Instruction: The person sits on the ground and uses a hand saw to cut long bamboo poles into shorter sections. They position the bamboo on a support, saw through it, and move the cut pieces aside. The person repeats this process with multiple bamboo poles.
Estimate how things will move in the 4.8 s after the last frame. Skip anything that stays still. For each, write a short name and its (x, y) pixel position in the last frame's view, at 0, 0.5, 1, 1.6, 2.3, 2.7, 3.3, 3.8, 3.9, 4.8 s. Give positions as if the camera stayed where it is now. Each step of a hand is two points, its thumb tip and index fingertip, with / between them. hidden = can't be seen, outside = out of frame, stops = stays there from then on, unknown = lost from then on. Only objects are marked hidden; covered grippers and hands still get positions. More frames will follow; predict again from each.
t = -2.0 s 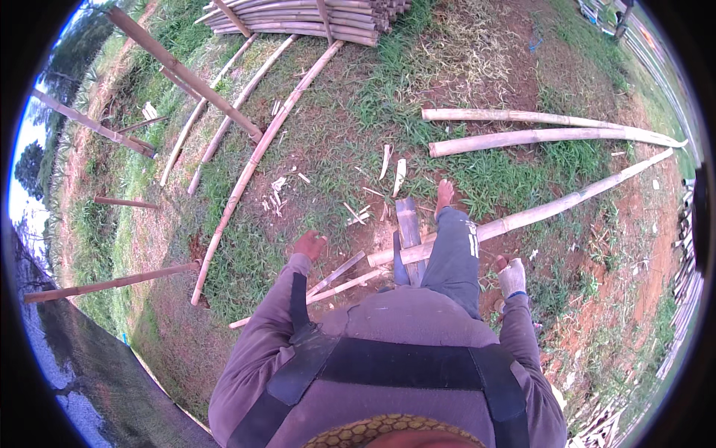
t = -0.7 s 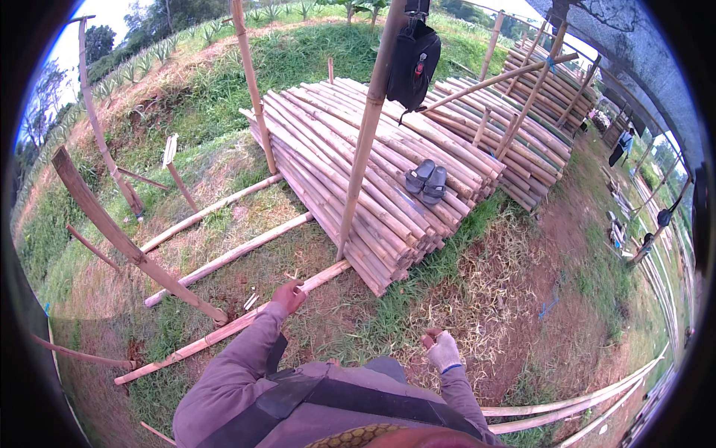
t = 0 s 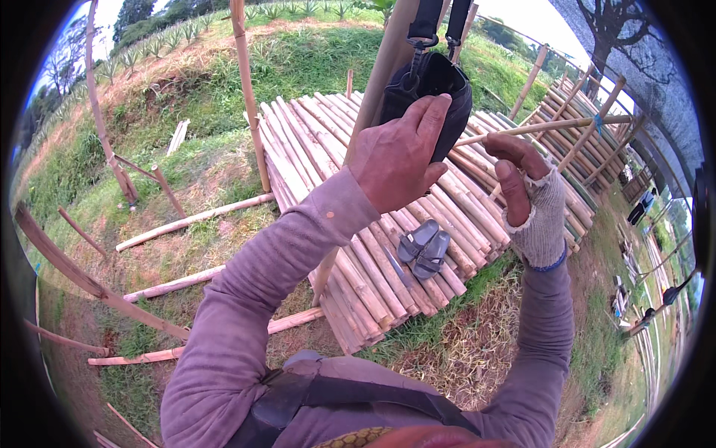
black shoulder bag: (427, 103) (418, 120) (428, 127) (421, 114) (421, 133) (408, 134) (399, 128) stops
green lighter: hidden hidden (439, 84) (435, 63) hidden hidden hidden hidden hidden hidden
red and black cigarette pack: hidden hidden (431, 105) (431, 108) (448, 97) (457, 92) (448, 79) (447, 73) (444, 68) (450, 75)
left hand: (437, 162)/(446, 97) (417, 166)/(442, 135) (417, 165)/(441, 134) (425, 169)/(445, 129) (442, 163)/(449, 121) (457, 67)/(465, 42) (451, 79)/(457, 31) (443, 67)/(455, 37) (439, 66)/(450, 34) (436, 83)/(450, 49)
right hand: (499, 161)/(489, 139) (438, 112)/(428, 92) (443, 90)/(441, 75) (441, 95)/(425, 74) (463, 85)/(462, 76) (465, 63)/(459, 53) (464, 68)/(456, 57) (455, 78)/(456, 64) (461, 82)/(457, 71) (474, 71)/(477, 64)

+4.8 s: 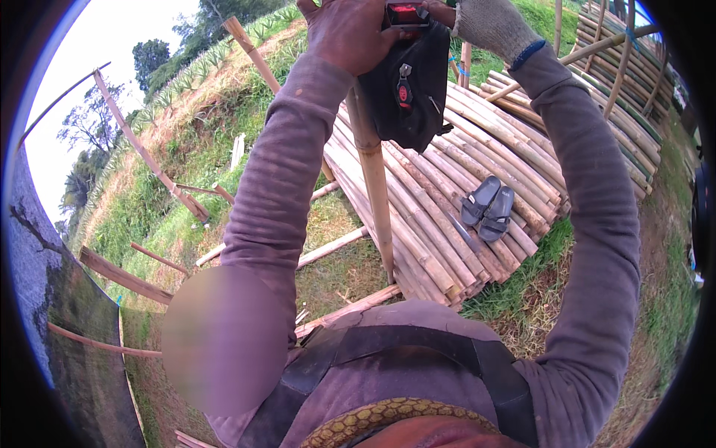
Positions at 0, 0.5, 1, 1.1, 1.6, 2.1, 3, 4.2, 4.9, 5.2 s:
green lighter: hidden hidden (437, 7) (436, 9) (447, 7) (504, 68) (554, 152) hidden hidden hidden
white cigarette: hidden hidden hidden hidden hidden hidden (527, 166) (460, 387) hidden hidden
left hand: (398, 29)/outside (392, 28)/outside (396, 32)/outside (395, 32)/outside (395, 34)/outside (395, 29)/outside (407, 16)/(394, 10) (422, 297)/(434, 294) (417, 315)/(426, 317) (412, 389)/(421, 392)
right hand: outside (444, 30)/(445, 31) (431, 14)/(427, 11) (429, 15)/(430, 10) (429, 12)/(437, 7) outside (540, 148)/(534, 142) (480, 380)/(477, 382) (283, 377)/(280, 370) (273, 384)/(274, 379)

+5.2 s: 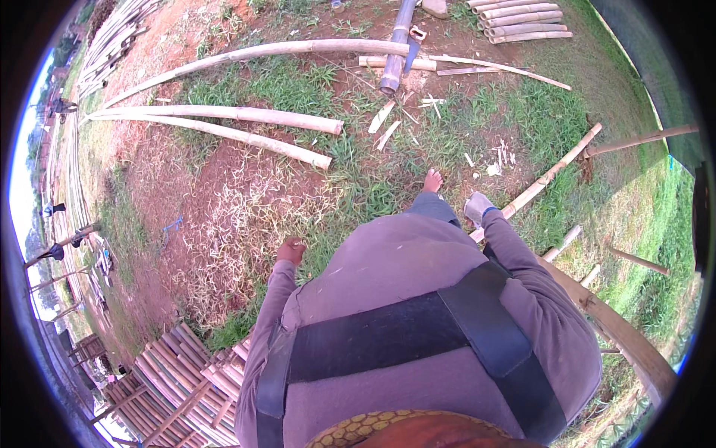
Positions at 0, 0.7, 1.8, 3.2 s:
left hand: (306, 247)/(300, 240) (404, 95)/(396, 96) outside outside
right hand: (466, 206)/(467, 212) (515, 162)/(520, 167) outside outside

